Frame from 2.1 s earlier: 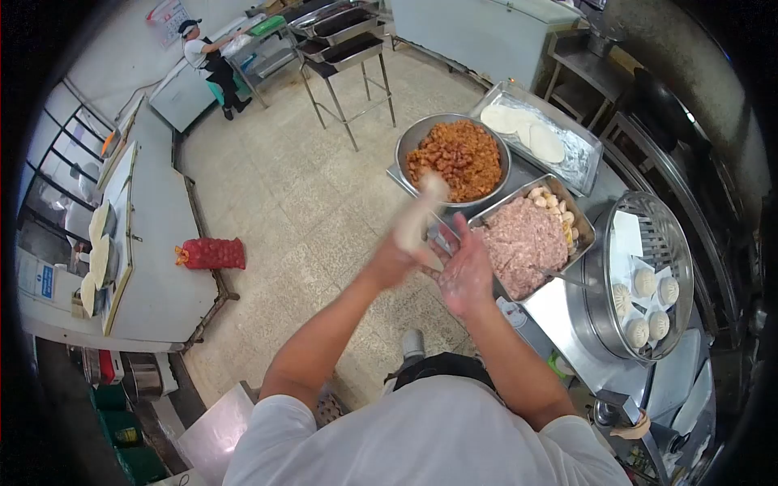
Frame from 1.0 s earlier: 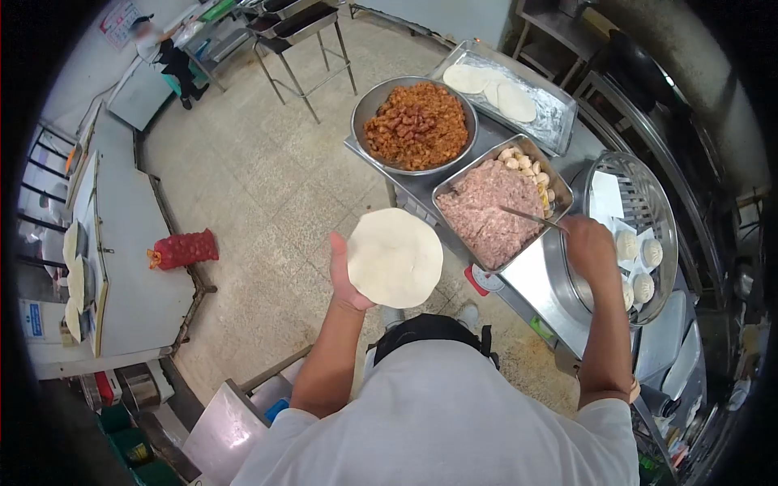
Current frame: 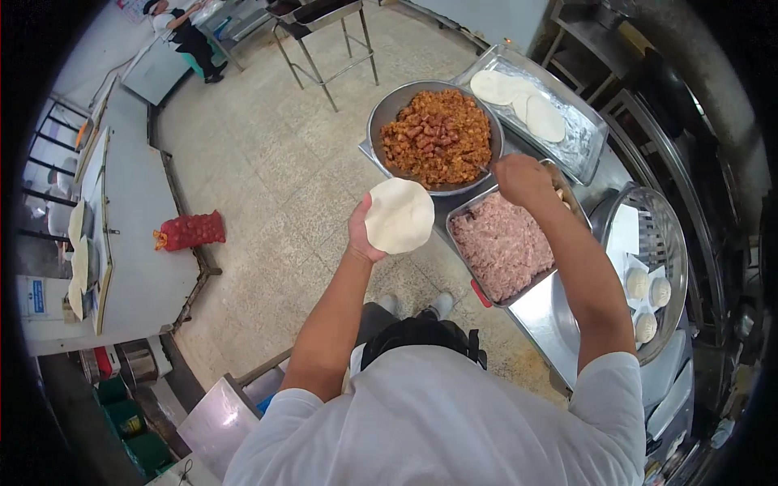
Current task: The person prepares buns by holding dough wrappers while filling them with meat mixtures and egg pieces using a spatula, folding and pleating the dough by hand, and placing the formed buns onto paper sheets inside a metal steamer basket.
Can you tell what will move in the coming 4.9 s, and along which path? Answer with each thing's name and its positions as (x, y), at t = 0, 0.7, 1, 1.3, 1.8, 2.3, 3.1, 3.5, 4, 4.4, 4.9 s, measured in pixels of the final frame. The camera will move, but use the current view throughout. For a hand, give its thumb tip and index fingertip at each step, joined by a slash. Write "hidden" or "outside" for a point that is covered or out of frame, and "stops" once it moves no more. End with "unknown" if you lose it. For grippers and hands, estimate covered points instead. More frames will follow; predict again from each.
round dough wrapper: (399, 216) (377, 211) (385, 214) (392, 213) (367, 180) (358, 180) (350, 206) (369, 203) (362, 200) (355, 197) (351, 205)
flat metal spatula: (491, 169) (464, 177) (458, 181) (420, 199) (396, 199) (388, 203) (428, 180) (418, 181) (387, 202) (389, 203) (438, 175)
left hand: (365, 192)/(403, 187) (348, 184)/(384, 185) (364, 192)/(389, 191) (367, 193)/(391, 187) (340, 171)/(363, 155) (346, 174)/(359, 155) (314, 193)/(349, 181) (344, 193)/(368, 184) (341, 194)/(364, 180) (332, 194)/(354, 179) (307, 195)/(350, 181)
right hand: (505, 174)/(505, 177) (490, 186)/(477, 178) (483, 190)/(472, 182) (458, 220)/(445, 207) (441, 242)/(429, 221) (436, 243)/(423, 221) (464, 198)/(454, 187) (449, 200)/(441, 189) (439, 219)/(427, 209) (446, 213)/(435, 205) (472, 188)/(468, 183)

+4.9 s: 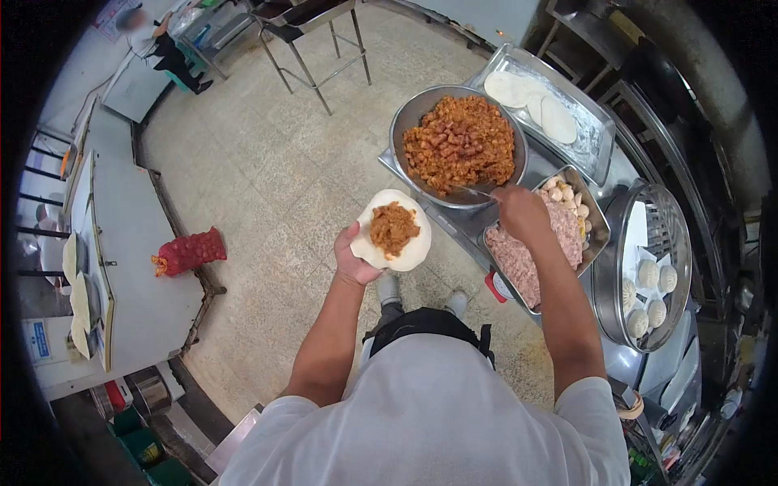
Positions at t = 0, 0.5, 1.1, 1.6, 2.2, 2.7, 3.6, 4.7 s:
round dough wrapper: (391, 230) (409, 221) (408, 219) (397, 214) (383, 225) (387, 221) (400, 214) (449, 278)
flat metal spatula: (478, 192) (475, 201) (436, 233) (432, 236) (465, 199) (462, 200) (447, 222) (559, 265)
left hand: (344, 223)/(385, 202) (387, 211)/(406, 199) (388, 215)/(403, 196) (363, 201)/(390, 187) (337, 213)/(382, 199) (363, 204)/(391, 195) (374, 202)/(401, 185) (420, 275)/(443, 248)
right hand: (508, 202)/(502, 196) (506, 215)/(496, 207) (480, 263)/(469, 248) (489, 260)/(473, 246) (501, 214)/(491, 206) (498, 218)/(490, 212) (480, 262)/(476, 249) (589, 293)/(587, 286)

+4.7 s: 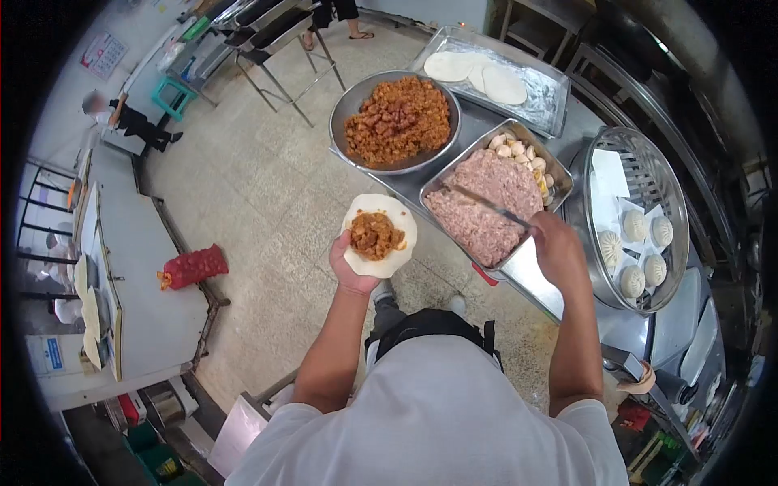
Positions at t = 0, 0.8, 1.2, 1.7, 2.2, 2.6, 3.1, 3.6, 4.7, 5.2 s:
round dough wrapper: (378, 236) (406, 250) (402, 238) (403, 226) (456, 236) (431, 237) (405, 238) (411, 249) (389, 253) (414, 254)
flat metal spatula: (492, 207) (504, 230) (498, 237) (510, 233) (491, 245) (481, 253) (467, 270) (454, 255) (488, 249) (513, 252)
left hand: (345, 232)/(371, 208) (380, 238)/(411, 224) (376, 227)/(405, 213) (383, 213)/(407, 199) (429, 208)/(462, 201) (417, 232)/(442, 207) (373, 214)/(412, 200) (389, 240)/(421, 218) (357, 245)/(392, 221) (384, 245)/(417, 229)
right hand: (536, 233)/(532, 226) (526, 244)/(519, 236) (515, 253)/(510, 242) (525, 251)/(521, 240) (523, 280)/(518, 263) (526, 293)/(518, 276) (503, 309)/(499, 293) (502, 303)/(495, 284) (518, 269)/(512, 260) (529, 276)/(529, 266)

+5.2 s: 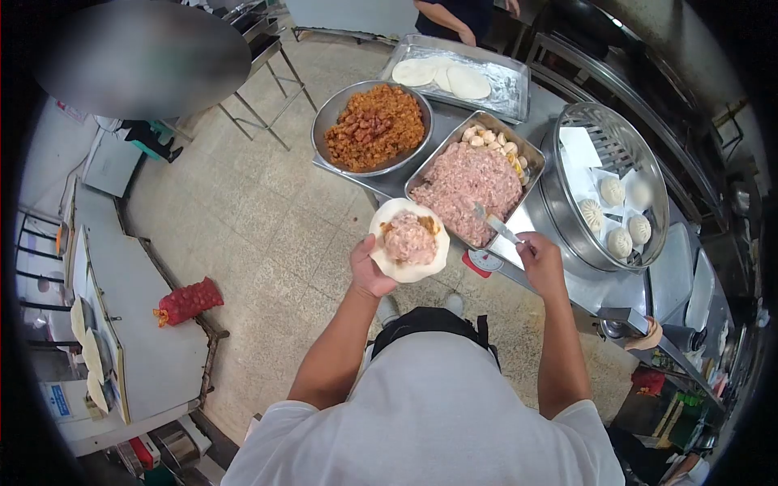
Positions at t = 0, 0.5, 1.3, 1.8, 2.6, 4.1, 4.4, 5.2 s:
round dough wrapper: (408, 241) (414, 224) (335, 254) (329, 263) (352, 294) (372, 270) (395, 268) (355, 215)
flat metal spatula: (500, 227) (450, 233) (385, 286) (356, 293) (375, 324) (450, 298) (439, 286) (381, 210)
left hand: (379, 234)/(408, 217) (389, 225)/(413, 203) (296, 232)/(340, 219) (297, 254)/(339, 232) (324, 273)/(366, 264) (332, 254)/(379, 243) (366, 252)/(404, 239) (325, 201)/(363, 191)
right hand: (519, 247)/(517, 238) (493, 267)/(488, 253) (408, 327)/(404, 313) (379, 340)/(375, 324) (397, 372)/(396, 359) (485, 334)/(488, 322) (488, 307)/(483, 293) (429, 236)/(425, 222)

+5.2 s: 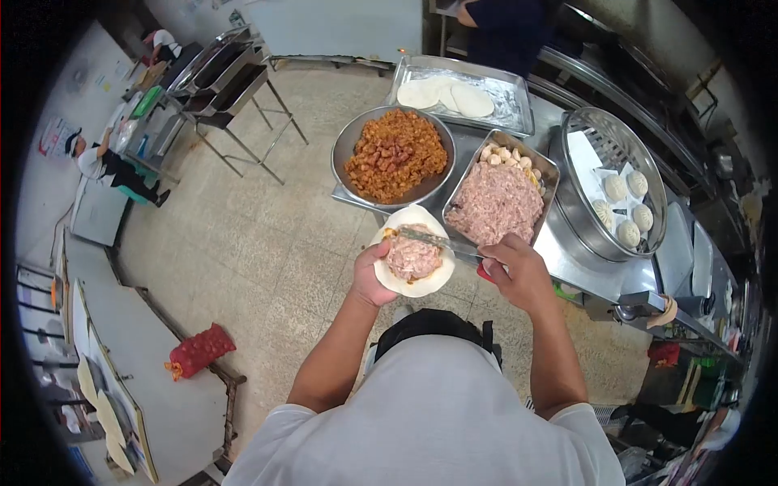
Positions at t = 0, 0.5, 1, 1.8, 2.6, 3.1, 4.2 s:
round dough wrapper: (412, 250) (401, 229) (452, 233) (463, 247) (477, 220) (496, 215) (456, 240)
flat metal spatula: (444, 243) (540, 193) (525, 150) (519, 152) (531, 148) (539, 198) (536, 197)
boiled egg piece: hidden hidden hidden hidden (499, 149) (504, 210) (452, 231)
left hand: (383, 240)/(414, 225) (357, 218)/(398, 203) (408, 222)/(442, 206) (412, 244)/(449, 219) (440, 209)/(467, 196) (478, 208)/(487, 194) (426, 247)/(439, 219)
right hand: (494, 262)/(489, 250) (570, 212)/(570, 213) (552, 157)/(550, 154) (540, 146)/(534, 144) (552, 149)/(552, 148) (565, 187)/(565, 184) (568, 216)/(557, 206)

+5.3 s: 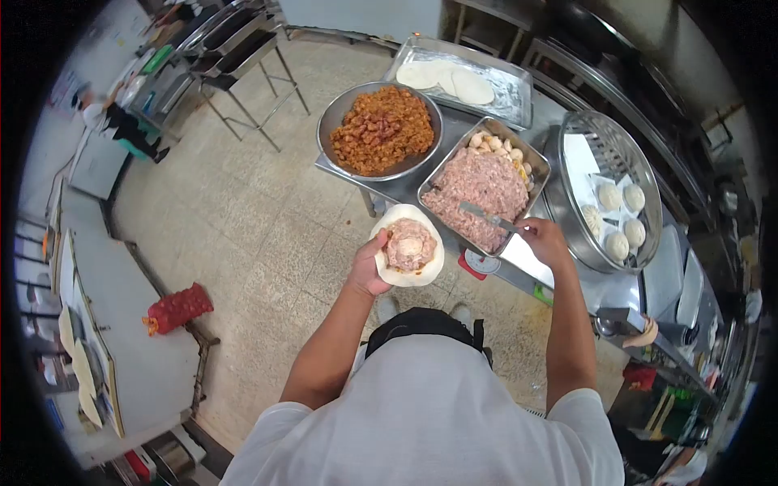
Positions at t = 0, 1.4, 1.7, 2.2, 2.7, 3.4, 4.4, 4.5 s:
round dough wrapper: (407, 245) (427, 262) (437, 256) (461, 256) (468, 247) (471, 259) stops
flat metal spatula: (494, 220) (500, 244) (488, 239) (507, 253) (526, 232) (550, 228) stops
boiled egg piece: (410, 245) (431, 266) (439, 260) (464, 264) (464, 250) (472, 269) (467, 267) (470, 262)
left hand: (382, 228)/(409, 221) (412, 241)/(434, 240) (418, 227)/(446, 229) (445, 236)/(468, 232) (434, 235)/(458, 217) (463, 246)/(463, 230) (465, 241)/(466, 226) (470, 245)/(469, 231)
right hand: (520, 233)/(518, 226) (522, 252)/(520, 249) (529, 251)/(525, 246) (545, 259)/(542, 253) (526, 225)/(517, 225) (524, 237)/(478, 230) (514, 233)/(478, 231) (501, 231)/(467, 230)

